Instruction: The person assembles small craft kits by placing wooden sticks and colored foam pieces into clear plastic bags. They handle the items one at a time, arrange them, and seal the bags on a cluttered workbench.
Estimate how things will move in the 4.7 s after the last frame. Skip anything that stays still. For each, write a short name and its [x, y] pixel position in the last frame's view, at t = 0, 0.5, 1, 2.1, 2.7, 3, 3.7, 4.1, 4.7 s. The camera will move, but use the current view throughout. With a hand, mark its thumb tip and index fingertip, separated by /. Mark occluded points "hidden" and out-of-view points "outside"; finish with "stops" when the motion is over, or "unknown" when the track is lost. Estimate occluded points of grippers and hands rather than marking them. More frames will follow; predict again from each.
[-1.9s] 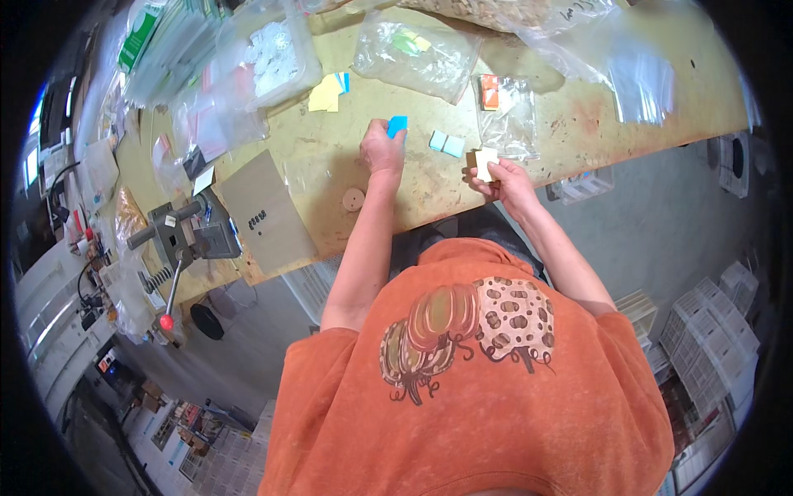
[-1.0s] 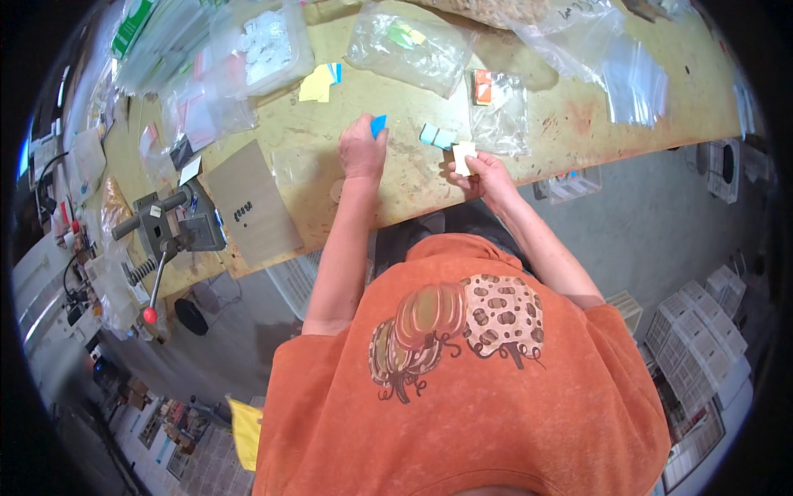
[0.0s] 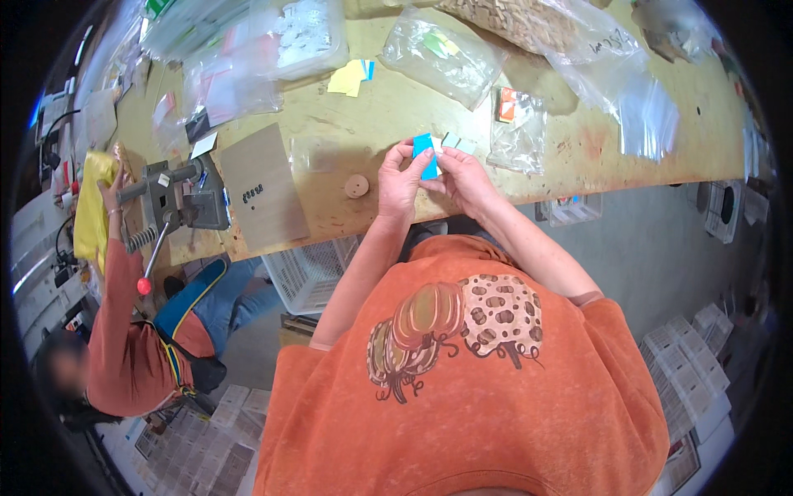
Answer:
stack of pale yellow and colored foam pieces: [436, 154] [416, 162] [416, 171] [469, 177] [474, 171] [475, 171] [461, 145] [412, 91] [398, 69]
bright blue foam piece: [425, 156] [409, 161] [408, 176] [463, 179] [469, 172] [470, 172] [456, 146] [409, 92] [395, 70]
bunch of yellow foam strips: [349, 77] [349, 77] [349, 77] [349, 77] [358, 74] [358, 77] [369, 70] [365, 73] [379, 71]
left hand: [426, 152]/[422, 149] [420, 173]/[383, 124] [425, 192]/[407, 140] [379, 84]/[341, 74] [368, 77]/[338, 70] [370, 91]/[336, 80] [384, 72]/[353, 66] [361, 79]/[347, 80] [375, 72]/[367, 75]
right hand: [437, 152]/[423, 151] [419, 164]/[410, 166] [410, 174]/[401, 176] [461, 173]/[452, 172] [467, 167]/[458, 165] [469, 167]/[460, 165] [462, 142]/[444, 137] [408, 87]/[399, 87] [396, 65]/[388, 64]

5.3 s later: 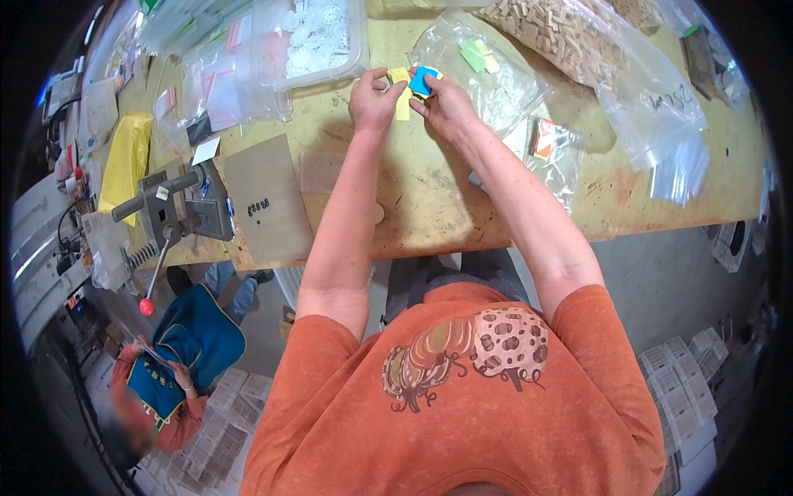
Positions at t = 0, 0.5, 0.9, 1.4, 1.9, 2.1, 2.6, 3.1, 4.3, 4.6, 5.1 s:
stack of pale yellow and colored foam pieces: [425, 82] [434, 79] [436, 103] [439, 133] [455, 143] [464, 146] [482, 144] [500, 151] [490, 158] [476, 163] [469, 193]
bunch of yellow foam strips: [400, 93] [402, 92] [416, 117] [443, 142] [459, 154] [466, 159] [484, 158] [499, 165] [491, 172] [470, 191] [471, 210]
small yellow foam piece: hidden hidden [360, 94] [361, 94] [361, 93] [367, 91] [366, 93] [393, 75] [458, 128] [481, 170] hidden
light blue foam piece: [400, 80] [400, 80] [400, 80] [400, 80] [400, 80] [400, 80] [400, 80] [401, 74] [462, 122] [485, 163] hidden
left hand: [404, 85]/[383, 75] [398, 78]/[393, 75] [413, 102]/[403, 93] [367, 101]/[356, 99] [367, 98]/[352, 96] [369, 100]/[355, 99] [364, 100]/[352, 97] [394, 85]/[378, 82] [455, 128]/[442, 118] [482, 176]/[464, 162] [474, 242]/[458, 161]
right hand: [427, 75]/[415, 71] [434, 72]/[421, 69] [418, 85]/[405, 96] [438, 124]/[427, 126] [456, 134]/[447, 133] [466, 138]/[455, 137] [485, 135]/[473, 134] [502, 145]/[489, 141] [496, 152]/[481, 148] [486, 152]/[468, 151] [467, 178]/[449, 178]

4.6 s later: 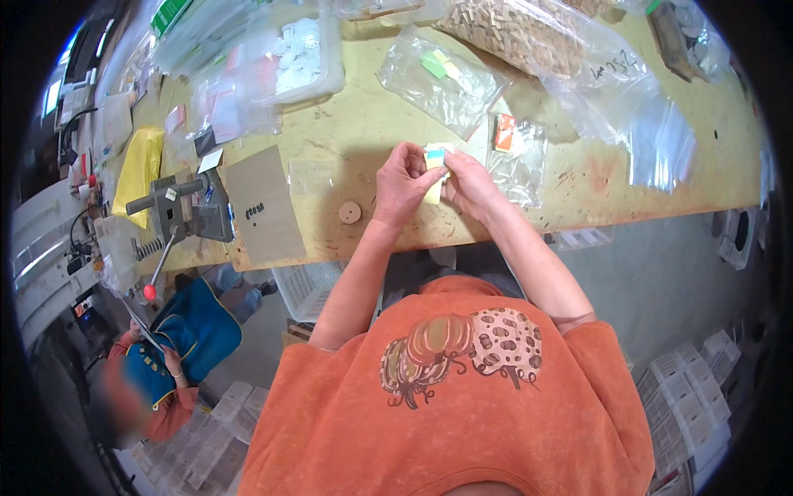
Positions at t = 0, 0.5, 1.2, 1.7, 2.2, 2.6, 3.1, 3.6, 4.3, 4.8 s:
stack of pale yellow and colored foam pieces: [436, 159] [424, 183] [360, 253] [350, 263] [349, 292] [349, 292] [347, 290] [347, 284] [333, 276] [321, 276]
left hand: [441, 170]/[425, 159] [428, 226]/[398, 149] [375, 272]/[357, 213] [335, 288]/[346, 210] [341, 297]/[356, 247] [344, 304]/[359, 262] [347, 309]/[357, 273] [350, 307]/[362, 273] [331, 292]/[340, 276] [318, 294]/[328, 273]
right hand: [445, 148]/[430, 149] [419, 168]/[406, 172] [353, 245]/[349, 240] [351, 260]/[340, 252] [347, 297]/[336, 281] [346, 294]/[340, 282] [346, 291]/[342, 272] [345, 289]/[338, 262] [335, 279]/[333, 264] [322, 278]/[324, 263]

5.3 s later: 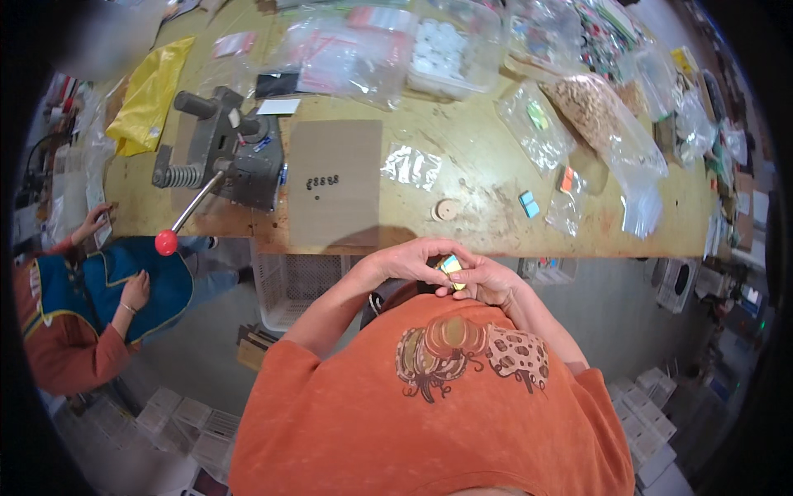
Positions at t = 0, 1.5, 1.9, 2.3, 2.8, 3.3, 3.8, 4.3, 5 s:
stack of pale yellow and colored foam pieces: [451, 270] [560, 290] [569, 287] [577, 283] [580, 309] [598, 319] [602, 323] [608, 312] [622, 330]
left hand: [451, 284]/[472, 262] [552, 298]/[570, 279] [564, 294]/[583, 279] [576, 301]/[594, 281] [583, 310]/[592, 307] [600, 326]/[606, 320] [599, 329]/[609, 319] [606, 320]/[614, 311] [621, 333]/[624, 325]
right hand: [455, 274]/[437, 259] [563, 290]/[557, 286] [565, 282]/[560, 278] [573, 281]/[566, 275] [580, 302]/[572, 297] [597, 320]/[592, 314] [605, 320]/[596, 313] [608, 311]/[602, 305] [624, 327]/[618, 325]

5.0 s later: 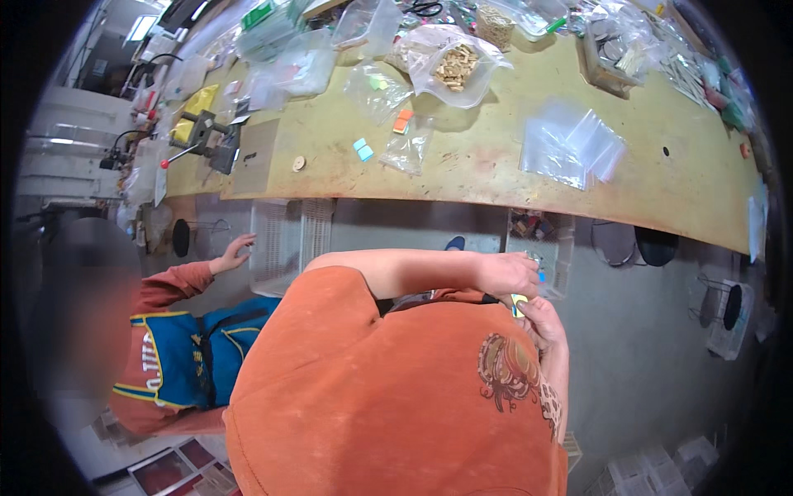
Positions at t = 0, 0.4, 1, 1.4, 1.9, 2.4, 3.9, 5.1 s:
stack of pale yellow and colored foam pieces: [519, 305] [535, 316] [541, 310] [563, 306] [580, 281] [606, 264] [499, 257] [501, 275]
thin rubber band: hidden hidden hidden hidden hidden [609, 240] hidden [500, 256]
left hand: [514, 307]/[522, 297] [532, 318]/[536, 308] [539, 312]/[547, 303] [629, 174]/[629, 174] [640, 171]/[640, 169] [610, 247]/[612, 245] [478, 251]/[474, 248] [500, 235]/[490, 243]
right hand: [521, 300]/[513, 298] [539, 313]/[525, 309] [545, 308]/[533, 303] [565, 307]/[557, 303] [584, 285]/[578, 279] [617, 275]/[605, 256] [490, 255]/[499, 254] [503, 281]/[504, 272]

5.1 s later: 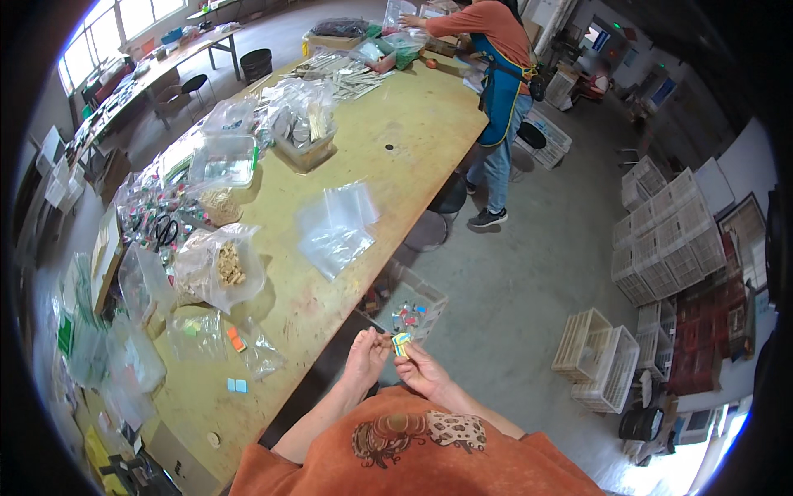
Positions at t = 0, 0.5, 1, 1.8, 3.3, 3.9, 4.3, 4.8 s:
stack of pale yellow and colored foam pieces: [401, 343] [407, 340] [395, 354] [387, 385] [341, 366] [353, 383] [350, 397] [347, 404]
thin rubber band: [387, 337] [394, 343] [391, 358] [387, 381] [339, 367] [351, 384] [348, 398] [346, 405]
left hand: [370, 329]/[372, 340] [379, 341]/[380, 344] [397, 370]/[402, 366] [389, 371]/[390, 370] [337, 374]/[332, 361] [349, 394]/[345, 385] [344, 408]/[341, 399] [340, 411]/[336, 403]
right hand: [407, 344]/[400, 341] [414, 342]/[404, 341] [398, 352]/[397, 353] [391, 373]/[383, 378] [346, 371]/[340, 357] [348, 387]/[345, 385] [348, 399]/[347, 396] [354, 405]/[346, 399]

